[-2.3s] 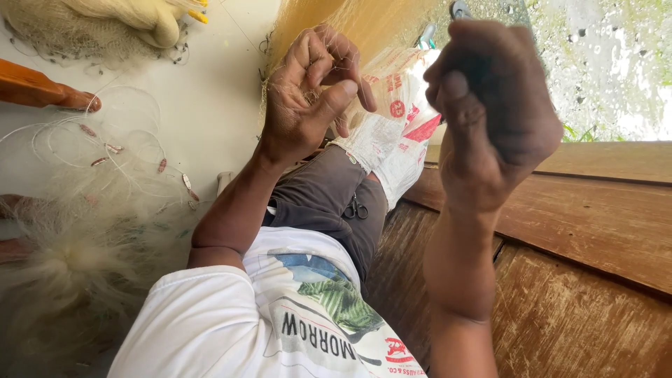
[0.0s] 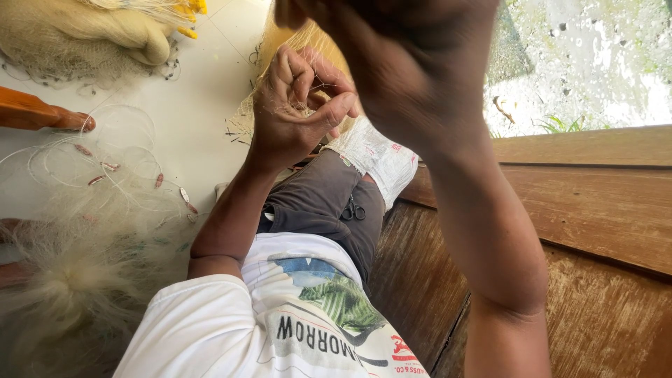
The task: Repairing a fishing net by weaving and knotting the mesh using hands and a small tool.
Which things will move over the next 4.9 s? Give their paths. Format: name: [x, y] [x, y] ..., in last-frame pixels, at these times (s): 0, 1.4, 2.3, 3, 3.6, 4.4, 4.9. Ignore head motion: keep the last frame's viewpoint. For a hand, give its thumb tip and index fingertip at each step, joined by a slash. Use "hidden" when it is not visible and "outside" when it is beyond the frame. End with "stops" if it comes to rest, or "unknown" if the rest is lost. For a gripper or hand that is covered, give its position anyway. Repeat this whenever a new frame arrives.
black netting needle: hidden [375, 93] [362, 90] [358, 89] [356, 91] [374, 113] [381, 101]
left hand: [348, 104]/[301, 97] [334, 102]/[285, 92] [339, 105]/[296, 93] [335, 104]/[291, 92] [338, 106]/[292, 93] [336, 103]/[287, 99] [334, 101]/[285, 100]

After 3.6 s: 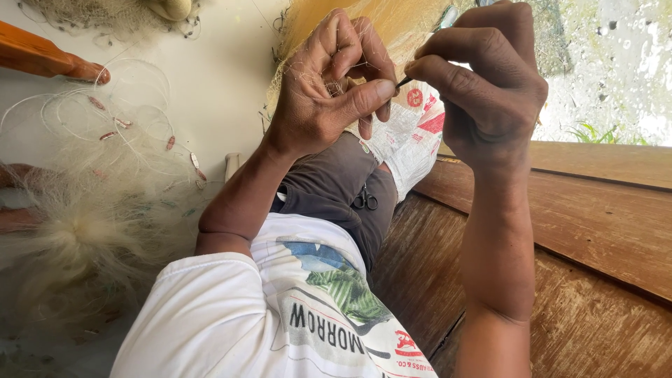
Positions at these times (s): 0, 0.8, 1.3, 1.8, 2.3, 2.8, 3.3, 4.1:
black netting needle: [410, 78] [423, 104] [436, 93] [412, 88] [428, 86] [382, 44] [449, 83] [429, 145]
golden fine-mesh fishing net: [357, 26] [358, 24] [353, 23] [352, 22] [356, 24] [318, 24] [371, 24] [403, 44]
left hand: [388, 93]/[340, 72] [385, 89]/[334, 79] [383, 86]/[332, 80] [386, 93]/[332, 79] [390, 93]/[337, 81] [388, 90]/[362, 83] [371, 82]/[330, 65] [374, 78]/[331, 55]
right hand: [407, 72]/[402, 75] [434, 108]/[423, 99] [409, 65]/[408, 55] [418, 87]/[410, 77] [429, 94]/[450, 60] [379, 40]/[368, 10] [453, 80]/[447, 52] [432, 158]/[435, 117]

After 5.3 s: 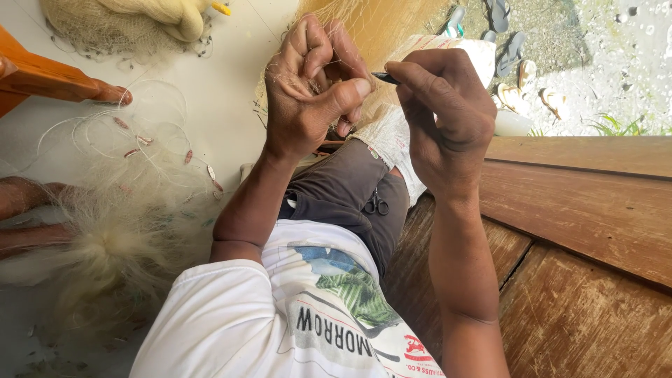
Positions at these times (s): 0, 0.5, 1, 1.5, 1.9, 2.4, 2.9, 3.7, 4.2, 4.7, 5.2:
black netting needle: [394, 79] [387, 80] [388, 78] [395, 171] [410, 222] [398, 234] [384, 248] [373, 217] hidden hidden hidden
golden fine-mesh fishing net: [368, 26] [366, 26] [368, 28] [365, 27] [364, 31] [371, 36] [374, 47] [418, 9] outside outside outside
left hand: [363, 90]/[322, 71] [363, 94]/[323, 69] [372, 94]/[339, 71] [374, 94]/[324, 84] [377, 104]/[328, 90] [382, 110]/[331, 93] [383, 119]/[338, 99] [397, 86]/[406, 73] [389, 83]/[400, 79] [366, 66]/[375, 58] [372, 85]/[372, 95]
right hand: [396, 86]/[387, 71] [390, 84]/[391, 77] [409, 85]/[410, 55] [372, 190]/[383, 195] [407, 248]/[413, 233] [396, 251]/[400, 242] [372, 248]/[374, 244] [360, 217]/[363, 209] [341, 209]/[344, 203] [348, 203]/[346, 194] [354, 211]/[351, 201]

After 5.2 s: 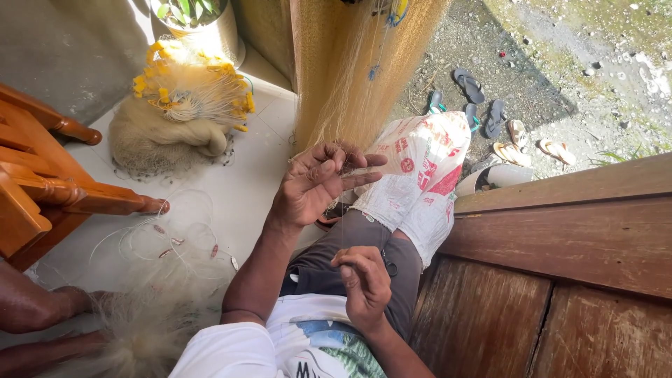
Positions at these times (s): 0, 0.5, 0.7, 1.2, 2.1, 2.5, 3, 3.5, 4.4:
black netting needle: hidden [353, 266] [350, 267] [349, 269] [387, 164] [366, 159] [360, 166] [354, 178] [344, 198]
golden fine-mesh fishing net: [357, 76] [358, 80] [359, 91] [359, 134] [344, 115] [337, 112] [335, 108] [338, 109] [328, 107]
left hand: [331, 166]/[333, 172] [339, 178]/[333, 166] [333, 174]/[326, 163] [341, 178]/[332, 167] [343, 184]/[337, 169] [345, 186]/[340, 172] [349, 192]/[346, 173] [341, 184]/[333, 173] [319, 167]/[321, 162]
right hand: [343, 268]/[340, 260] [350, 276]/[347, 268] [348, 274]/[345, 266] [350, 277]/[345, 264] [376, 167]/[366, 162] [360, 156]/[353, 162] [351, 174]/[342, 177] [285, 301]/[284, 298] [347, 202]/[355, 176]

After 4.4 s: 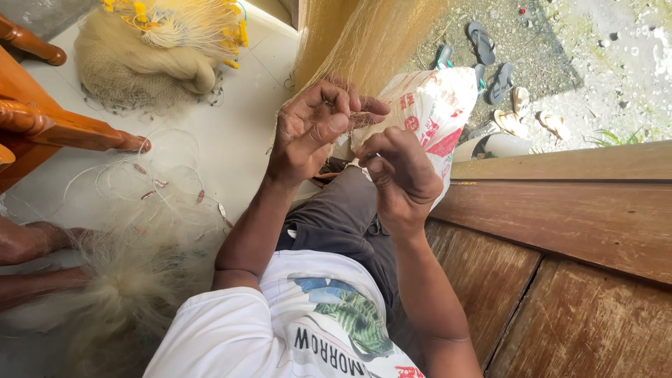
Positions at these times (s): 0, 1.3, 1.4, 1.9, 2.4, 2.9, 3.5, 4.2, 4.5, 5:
black netting needle: [368, 158] [395, 168] [398, 168] [408, 209] [407, 235] [369, 237] [372, 229] [417, 201] [473, 175] [424, 201]
golden fine-mesh fishing net: [362, 44] [354, 51] [353, 50] [339, 50] [331, 52] [329, 54] [340, 48] [350, 47] [346, 39] [347, 36]
left hand: [344, 120]/[344, 113] [355, 123]/[348, 121] [355, 126]/[349, 124] [349, 126]/[346, 125] [349, 132]/[344, 133] [350, 135]/[342, 136] [349, 129]/[346, 120] [343, 100]/[343, 94] [337, 83]/[338, 73] [349, 84]/[359, 82]
right hand: [369, 162]/[383, 134] [394, 169]/[404, 151] [384, 167]/[391, 155] [396, 208]/[391, 202] [386, 231]/[383, 227] [353, 227]/[345, 228] [355, 221]/[348, 220] [403, 199]/[398, 196] [455, 176]/[453, 172] [401, 199]/[398, 194]

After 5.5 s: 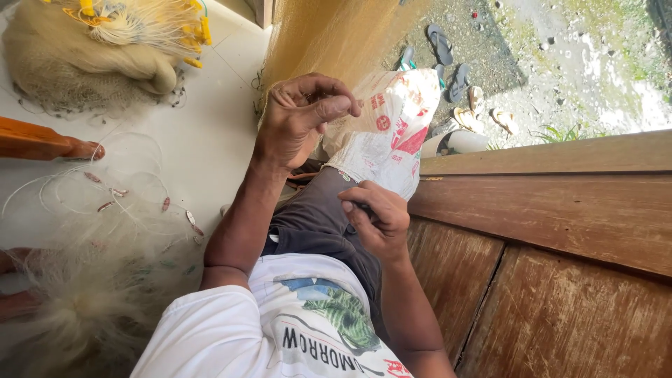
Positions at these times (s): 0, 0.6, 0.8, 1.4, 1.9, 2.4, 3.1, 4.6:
black netting needle: [363, 207] [338, 220] [296, 188] [437, 70] [361, 125] [361, 124] [366, 158] [372, 206]
golden fine-mesh fishing net: [336, 42] [350, 45] [353, 46] [341, 34] [334, 33] [331, 34] [342, 31] [359, 36]
left hand: [349, 102]/[350, 95] [358, 116]/[357, 118] [359, 122]/[355, 122] [324, 114]/[324, 114] [338, 117]/[338, 113] [337, 113]/[336, 112] [333, 107]/[337, 103] [339, 100]/[340, 99]
right hand: [343, 201]/[337, 203] [330, 212]/[318, 204] [299, 186]/[286, 164] [427, 84]/[429, 46] [364, 124]/[356, 111] [355, 117]/[355, 103] [365, 174]/[356, 157] [355, 194]/[353, 190]

